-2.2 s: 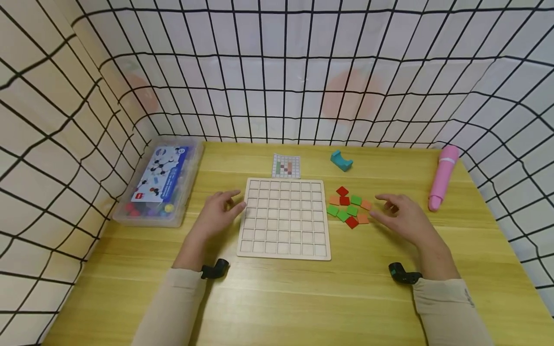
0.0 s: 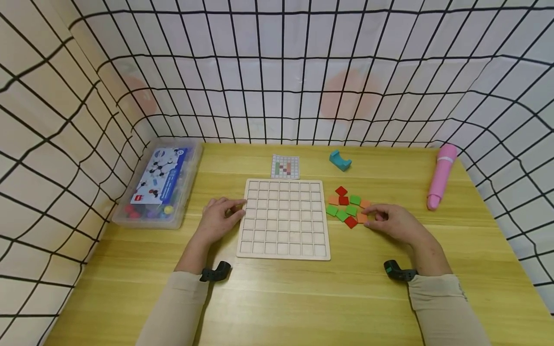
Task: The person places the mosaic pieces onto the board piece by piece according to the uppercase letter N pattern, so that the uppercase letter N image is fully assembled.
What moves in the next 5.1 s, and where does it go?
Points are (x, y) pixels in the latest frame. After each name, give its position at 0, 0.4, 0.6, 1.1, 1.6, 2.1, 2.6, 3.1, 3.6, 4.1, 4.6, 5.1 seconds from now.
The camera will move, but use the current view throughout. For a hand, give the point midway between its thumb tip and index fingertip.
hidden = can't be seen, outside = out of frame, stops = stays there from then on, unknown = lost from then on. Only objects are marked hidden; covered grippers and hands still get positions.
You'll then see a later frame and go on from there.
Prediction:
orange square mosaic tile: (362, 218) (358, 215) (351, 213) (330, 206) (312, 205) (299, 205) (294, 204) stops
right hand: (365, 218) (361, 216) (354, 215) (334, 207) (315, 204) (303, 204) (298, 204) (299, 204) (313, 203) (339, 203) (361, 201) (369, 203)

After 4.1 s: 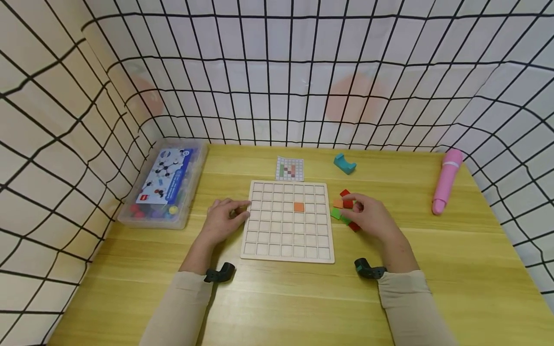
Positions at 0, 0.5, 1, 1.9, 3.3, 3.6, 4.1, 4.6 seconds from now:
orange square mosaic tile: (370, 207) (370, 207) (370, 207) (370, 208) (359, 199) (348, 200) (331, 204) (317, 210)
right hand: (344, 206) (365, 204) (374, 207) (374, 207) (364, 200) (354, 203) (337, 206) (323, 212)

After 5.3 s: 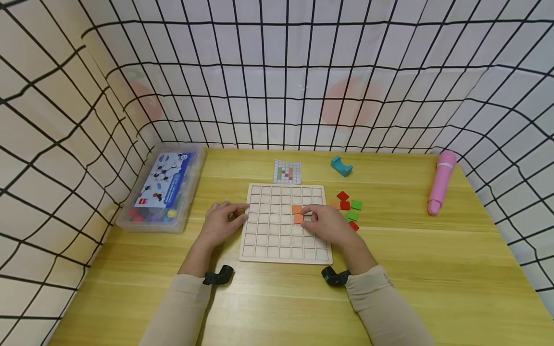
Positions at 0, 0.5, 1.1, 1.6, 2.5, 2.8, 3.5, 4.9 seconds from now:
orange square mosaic tile: (335, 204) (335, 204) (335, 204) (335, 204) (335, 204) (335, 204) (335, 204) (321, 211)
right hand: (304, 219) (302, 219) (309, 213) (331, 205) (343, 204) (341, 204) (341, 205) (325, 213)

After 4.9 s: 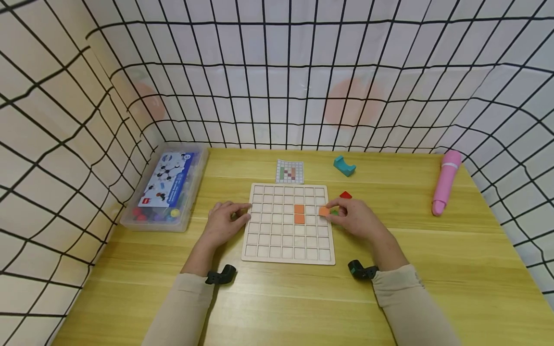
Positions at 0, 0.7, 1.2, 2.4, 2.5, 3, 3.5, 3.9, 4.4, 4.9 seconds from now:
orange square mosaic tile: (324, 211) (306, 226) (301, 229) stops
right hand: (328, 213) (312, 227) (306, 230) (320, 231) (325, 232) (349, 229) (359, 228) stops

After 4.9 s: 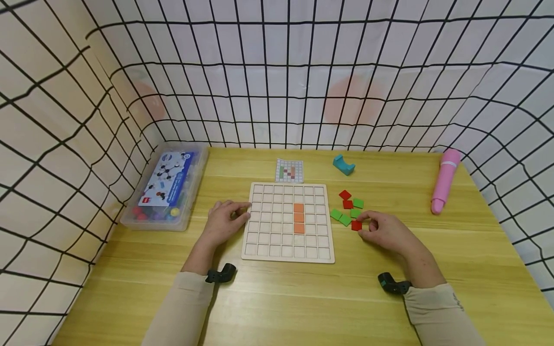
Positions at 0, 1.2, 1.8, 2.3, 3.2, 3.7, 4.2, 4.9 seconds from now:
red square mosaic tile: (357, 226) (336, 226) (311, 236) (302, 241) stops
right hand: (361, 227) (342, 229) (317, 240) (307, 242) (304, 241) (316, 230) (341, 210) (352, 203)

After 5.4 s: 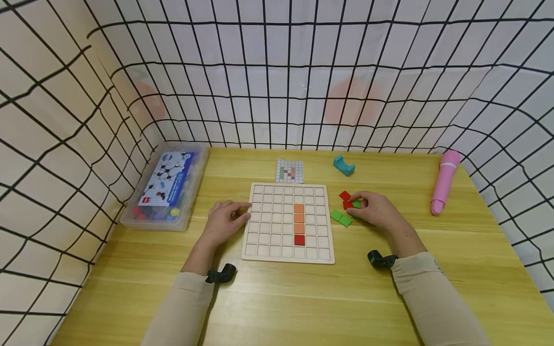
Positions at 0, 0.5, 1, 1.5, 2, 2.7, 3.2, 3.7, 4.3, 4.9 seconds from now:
red square mosaic tile: (348, 205) (348, 205) (348, 205) (347, 204) (335, 203) (307, 218) (291, 227) stops
right hand: (351, 206) (352, 206) (353, 207) (352, 206) (340, 205) (311, 220) (296, 229) (292, 230) (298, 222) (322, 205)

